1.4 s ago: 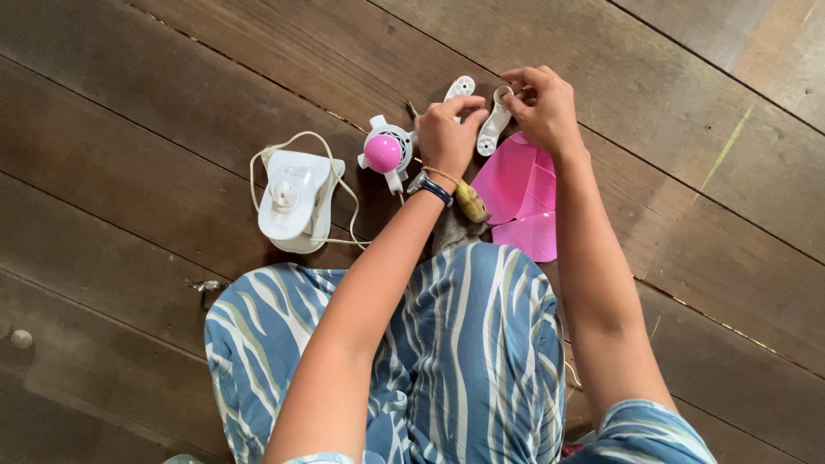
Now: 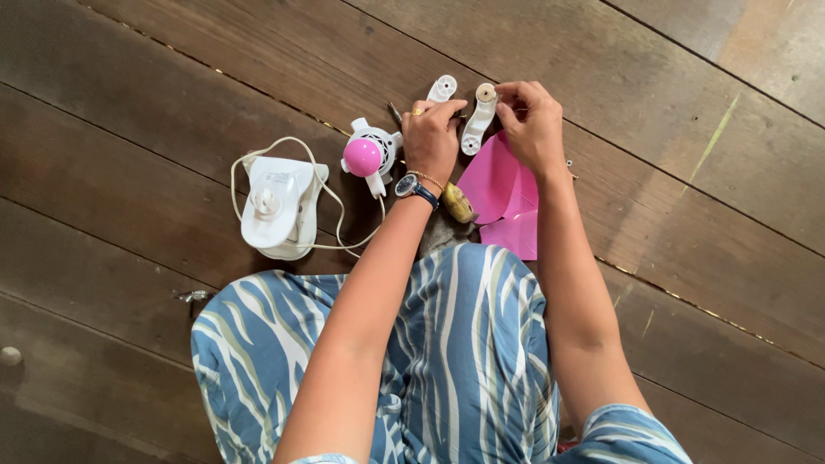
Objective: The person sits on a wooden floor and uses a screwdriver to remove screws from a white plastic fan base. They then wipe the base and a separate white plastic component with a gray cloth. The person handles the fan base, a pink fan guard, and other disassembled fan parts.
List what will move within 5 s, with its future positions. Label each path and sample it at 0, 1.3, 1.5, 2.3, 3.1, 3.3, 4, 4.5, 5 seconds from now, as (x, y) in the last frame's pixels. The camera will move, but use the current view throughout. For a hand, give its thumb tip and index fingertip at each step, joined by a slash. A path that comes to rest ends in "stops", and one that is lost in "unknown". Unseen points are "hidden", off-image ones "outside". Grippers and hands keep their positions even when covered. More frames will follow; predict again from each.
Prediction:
white plastic fan clip base: (277, 206) (286, 205) (287, 205) (281, 211) (286, 216) (285, 217) (276, 246) (333, 353) (347, 353)
yellow-handled screwdriver: (449, 193) (412, 151) (411, 157) (423, 207) (348, 210) (355, 215) (367, 298) (390, 363) (396, 352)
white curved plastic bracket: (478, 119) (489, 102) stops
left hand: (457, 120)/(464, 104) (289, 198)/(243, 188) (310, 204)/(261, 193) (307, 218)/(254, 209) (312, 238)/(259, 215) (310, 243)/(259, 213) (257, 263)/(273, 235) (283, 341)/(334, 300) (294, 334)/(350, 309)
right hand: (498, 107)/(498, 89) (424, 161)/(413, 131) (422, 160)/(410, 139) (425, 192)/(417, 167) (353, 203)/(339, 186) (361, 206)/(344, 184) (375, 277)/(362, 269) (375, 324)/(373, 330) (378, 323)/(385, 326)

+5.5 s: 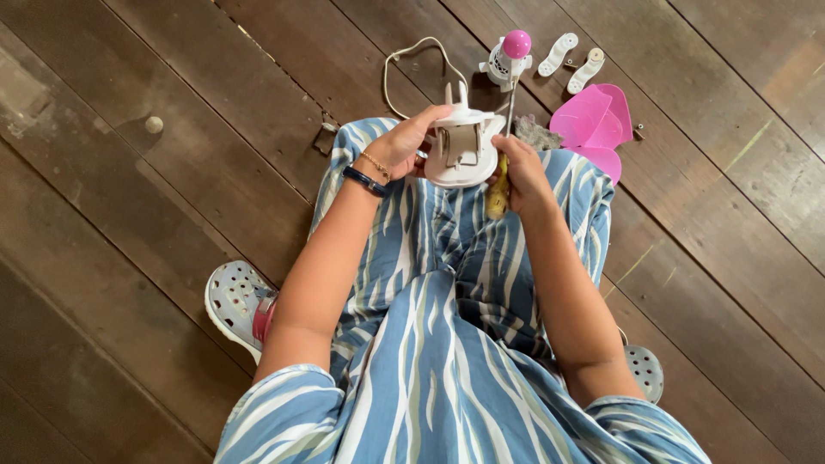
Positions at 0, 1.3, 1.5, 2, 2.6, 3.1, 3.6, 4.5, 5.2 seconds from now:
white plastic fan clip base: (463, 146) (457, 140) (457, 138) (458, 137) (463, 127) (461, 118) (464, 121) (463, 123) (456, 127)
yellow-handled screwdriver: (504, 155) (499, 160) (499, 159) (501, 159) (508, 157) (519, 187) (512, 197) (511, 204) (504, 205)
left hand: (445, 106)/(458, 132) (445, 93)/(462, 110) (446, 93)/(459, 98) (446, 99)/(455, 123) (448, 102)/(466, 116) (428, 97)/(448, 105) (435, 99)/(456, 99) (438, 115)/(456, 105) (461, 142)/(434, 109)
right hand: (497, 138)/(490, 146) (489, 144)/(487, 149) (489, 144)/(488, 153) (489, 142)/(491, 151) (498, 151)/(491, 135) (523, 184)/(506, 154) (515, 198)/(505, 166) (509, 211)/(502, 175) (499, 218)/(494, 176)

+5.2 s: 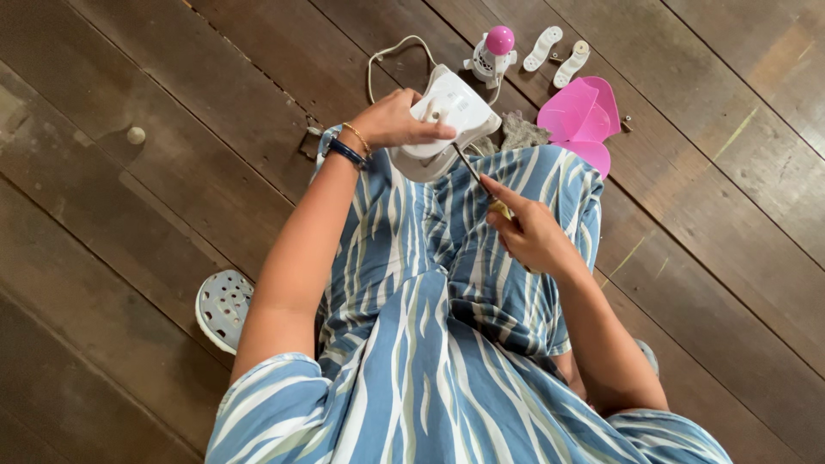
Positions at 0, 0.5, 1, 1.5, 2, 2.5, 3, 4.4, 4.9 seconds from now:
white plastic fan clip base: (443, 124) (431, 136) (402, 158) (402, 170) (403, 172) (404, 171) (401, 170) stops
yellow-handled screwdriver: (494, 202) (492, 210) (469, 226) (463, 233) (465, 225) (472, 231) (466, 224) (470, 230) (461, 231)
left hand: (448, 139)/(420, 106) (445, 134)/(429, 116) (414, 152)/(390, 138) (405, 156)/(401, 132) (413, 158)/(407, 130) (415, 156)/(408, 137) stops
right hand: (490, 215)/(483, 173) (498, 220)/(464, 176) (478, 223)/(448, 206) (468, 232)/(444, 209) (473, 238)/(446, 199) (490, 223)/(455, 213) (466, 236)/(452, 202) (469, 238)/(454, 217) (468, 236)/(449, 217)

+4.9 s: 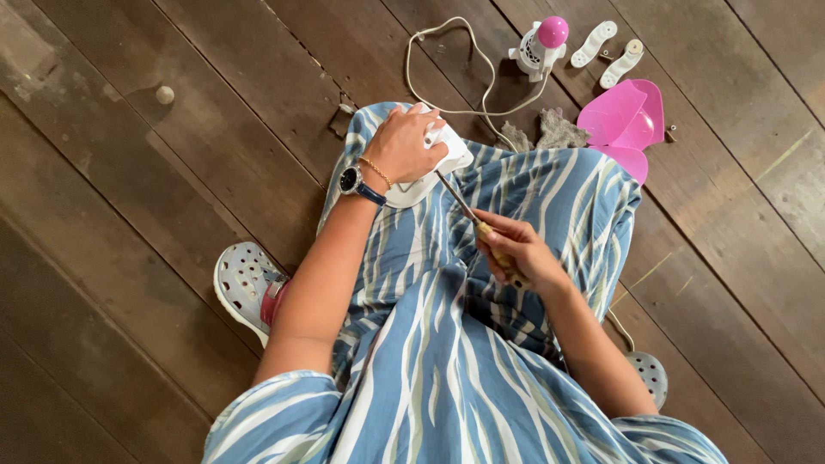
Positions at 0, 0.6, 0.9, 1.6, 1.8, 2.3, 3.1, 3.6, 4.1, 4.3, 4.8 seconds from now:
white plastic fan clip base: (424, 157) (425, 158) (424, 171) (426, 179) (422, 174) stops
yellow-handled screwdriver: (482, 228) (483, 228) (491, 238) (487, 243) (496, 232) (486, 228) (492, 228) stops
left hand: (443, 144)/(442, 126) (446, 136)/(431, 130) (440, 141)/(425, 140) (441, 149)/(428, 150) stops
right hand: (489, 235)/(471, 213) (480, 245)/(474, 215) (506, 241)/(480, 220) (490, 251)/(482, 229) (516, 240)/(487, 224) (490, 248)/(479, 215) (494, 243)/(486, 216) (509, 236)/(482, 227) (491, 244)/(493, 226) (510, 237)/(484, 232) (494, 241)/(491, 217)

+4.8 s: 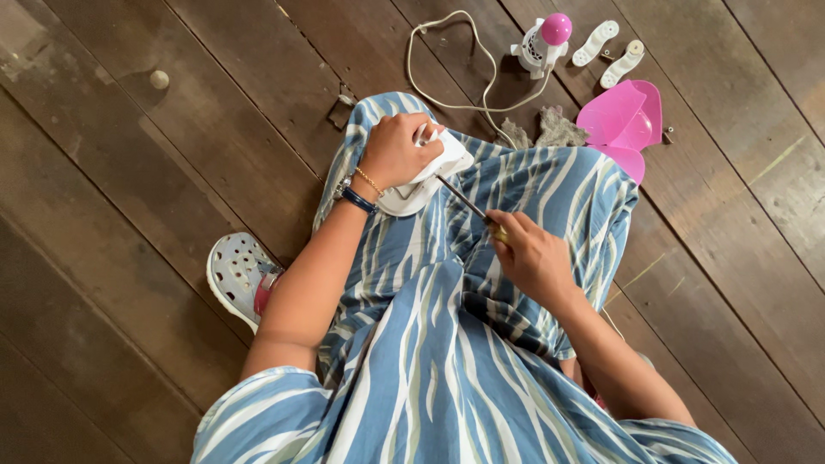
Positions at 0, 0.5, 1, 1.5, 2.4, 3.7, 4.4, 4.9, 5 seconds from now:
right hand: (494, 239)/(492, 214) (508, 235)/(486, 225) (507, 231)/(510, 238) (506, 237)/(499, 228) (511, 234)/(513, 214) (511, 230)/(507, 219) (512, 243)/(492, 213) (497, 241)/(491, 216) (495, 231)/(482, 228)

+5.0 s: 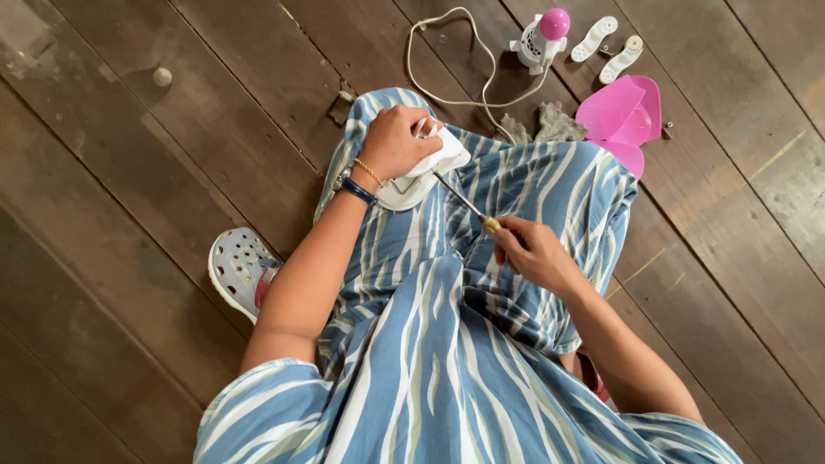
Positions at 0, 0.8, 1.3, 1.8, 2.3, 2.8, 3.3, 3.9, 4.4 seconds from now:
left hand: (438, 138)/(426, 136) (441, 141)/(429, 137) (442, 141)/(430, 138) (441, 142)/(429, 137) (440, 141)/(431, 136) (441, 142)/(435, 123) (443, 143)/(435, 122) (443, 145)/(435, 128) (444, 146)/(436, 131)
right hand: (494, 229)/(482, 227) (493, 242)/(500, 223) (504, 240)/(494, 213) (498, 233)/(505, 213) (498, 235)/(504, 214) (498, 232)/(509, 224) (510, 237)/(491, 215) (501, 225)/(508, 213) (519, 233)/(493, 222)

